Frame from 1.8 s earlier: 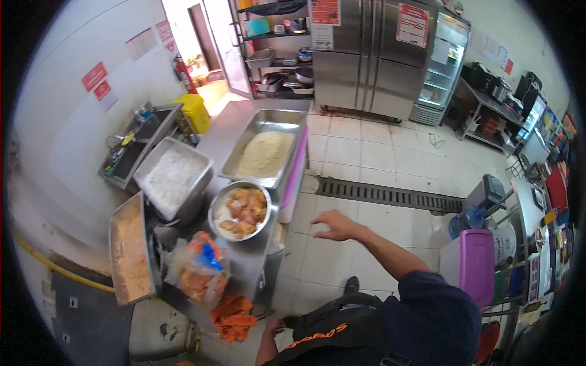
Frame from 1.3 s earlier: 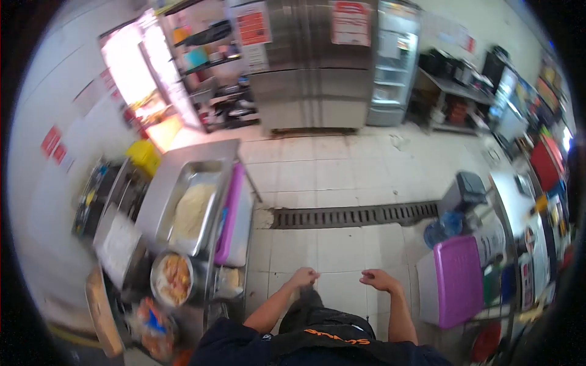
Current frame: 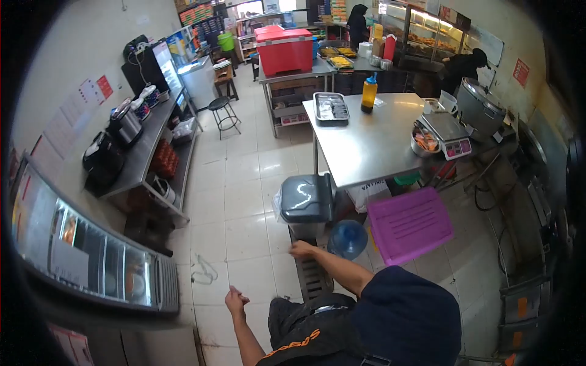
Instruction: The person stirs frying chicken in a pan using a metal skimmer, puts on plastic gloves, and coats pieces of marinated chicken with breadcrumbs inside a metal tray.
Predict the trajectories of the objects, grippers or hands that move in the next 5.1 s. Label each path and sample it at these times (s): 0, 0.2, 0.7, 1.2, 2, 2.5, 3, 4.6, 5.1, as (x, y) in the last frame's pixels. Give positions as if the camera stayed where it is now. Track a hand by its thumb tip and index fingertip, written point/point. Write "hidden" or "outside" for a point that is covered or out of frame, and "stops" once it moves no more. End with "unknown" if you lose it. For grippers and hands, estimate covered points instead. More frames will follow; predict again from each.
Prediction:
left hand: (241, 288)/(241, 291) (217, 258)/(215, 258) (186, 170)/(187, 174) (185, 166)/(187, 169) (208, 93)/(208, 95) (215, 93)/(215, 94) (230, 72)/(230, 73) (295, 33)/(295, 34) (291, 40)/(291, 41)
right hand: (294, 258)/(293, 256) (250, 222)/(253, 225) (280, 227)/(280, 229) (237, 136)/(239, 138) (255, 109)/(256, 111) (247, 74)/(248, 76) (248, 62)/(248, 65) (298, 48)/(298, 49) (315, 40)/(315, 41)

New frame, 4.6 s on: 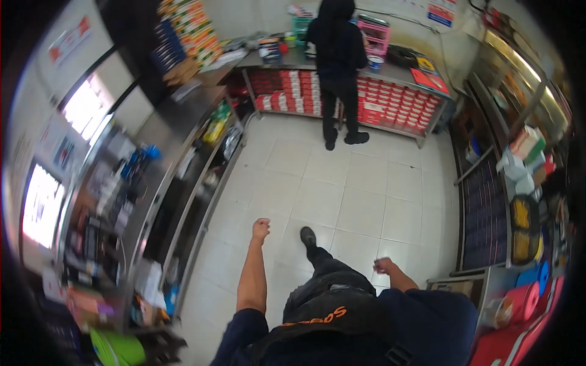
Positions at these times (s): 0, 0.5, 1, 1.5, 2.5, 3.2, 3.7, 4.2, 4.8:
large clear plastic bag: hidden (232, 60) (232, 60) (232, 60) (233, 68) (232, 59) (232, 48) (265, 51) (273, 51)
left hand: (265, 222)/(269, 222) (232, 226)/(233, 228) (226, 146)/(228, 147) (244, 77)/(245, 80) (238, 58)/(236, 58) (234, 46)/(234, 47) (237, 42)/(238, 43) (247, 39)/(249, 40) (268, 41)/(270, 43)
right hand: (373, 267)/(374, 269) (306, 172)/(308, 173) (285, 134)/(287, 137) (285, 108)/(285, 111) (266, 90)/(267, 93) (267, 90)/(269, 93) (269, 82)/(269, 86) (260, 42)/(265, 46) (255, 61)/(264, 60)

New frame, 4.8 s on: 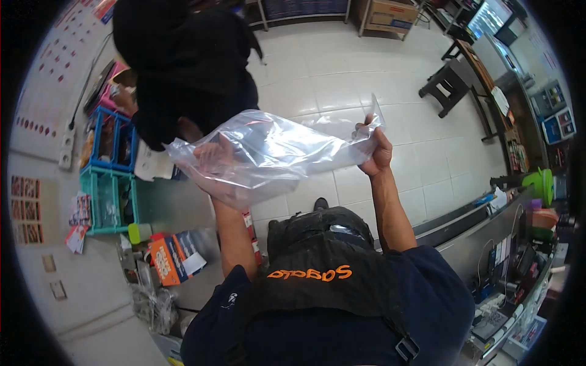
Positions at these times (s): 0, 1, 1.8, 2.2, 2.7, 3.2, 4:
large clear plastic bag: (270, 154) (350, 40) (423, 33) (431, 27) (438, 17) (449, 16) (451, 4)
left hand: (195, 229)/(197, 220) (293, 5)/(311, 4) (370, 3)/(369, 6) (418, 14)/(415, 19) (422, 3)/(422, 3) (438, 1)/(436, 1) outside
right hand: (380, 128)/(361, 115) (392, 74)/(380, 70) (428, 26)/(428, 27) (412, 17)/(413, 20) (455, 24)/(455, 24) (466, 31)/(469, 31) (459, 4)/(459, 4)

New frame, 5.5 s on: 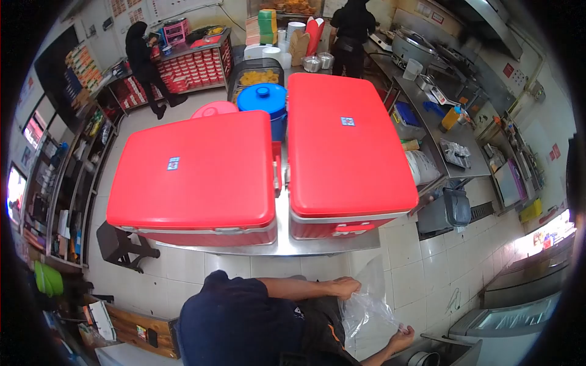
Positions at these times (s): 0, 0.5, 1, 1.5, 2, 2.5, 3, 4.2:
large clear plastic bag: (368, 309) (446, 307) (491, 291) (512, 262) (521, 236) (518, 207) (528, 186) (526, 152)
left hand: (347, 294)/(354, 291) (429, 270)/(430, 270) (475, 265)/(474, 268) (514, 248)/(515, 250) (515, 223)/(516, 223) (506, 191)/(506, 191) (521, 169)/(521, 172) (521, 143)/(520, 143)
right hand: (400, 326)/(407, 328) (447, 335)/(450, 333) (485, 325)/(486, 318) (497, 283)/(498, 285) (520, 248)/(520, 248) (523, 217)/(521, 217) (530, 202)/(529, 202) (533, 160)/(530, 160)

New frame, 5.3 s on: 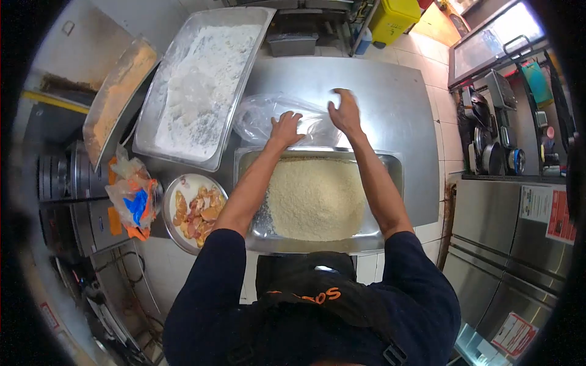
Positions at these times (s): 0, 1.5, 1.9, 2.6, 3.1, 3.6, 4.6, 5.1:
crumpled soiled plastic with a blue patch: (134, 199) (134, 199) (136, 202) (92, 195) (266, 50) (306, 117) (297, 120) (297, 120)
left hand: (302, 134)/(299, 117) (180, 288)/(185, 279) (155, 281)/(158, 275) (156, 276)/(160, 270) (161, 266)/(167, 262) (234, 163)/(241, 157) (283, 184)/(288, 165) (168, 282)/(173, 274)
right hand: (329, 108)/(333, 103) (149, 230)/(124, 222) (146, 212)/(136, 207) (96, 205)/(91, 195) (262, 63)/(287, 52) (303, 116)/(313, 114) (304, 115)/(314, 108) (143, 208)/(140, 202)

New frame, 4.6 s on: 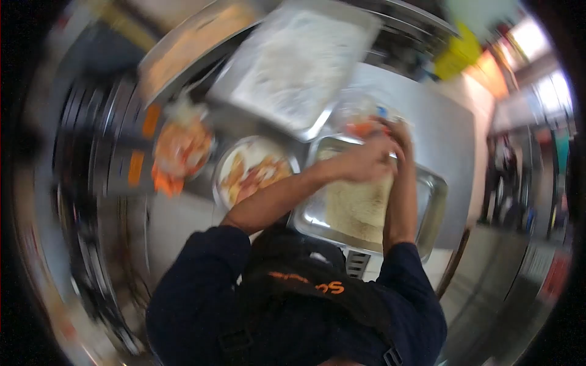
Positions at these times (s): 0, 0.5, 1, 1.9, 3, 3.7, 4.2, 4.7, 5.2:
orange-stained clear plastic glove: (191, 146) (190, 144) (175, 146) (376, 104) hidden hidden hidden (298, 213) (298, 213)
left hand: (388, 170)/(393, 156) (213, 243)/(220, 236) (199, 253)/(207, 246) (332, 254)/(337, 245) (313, 344)/(321, 342) outside outside/(274, 361) (222, 355)/(233, 343) (188, 341)/(205, 336)
right hand: (384, 121)/(391, 118) (195, 159)/(193, 151) (180, 138)/(179, 133) (370, 133)/(372, 121) (318, 316)/(318, 315) (298, 354)/(298, 349) (270, 344)/(268, 341) (228, 323)/(227, 323) (197, 326)/(198, 321)

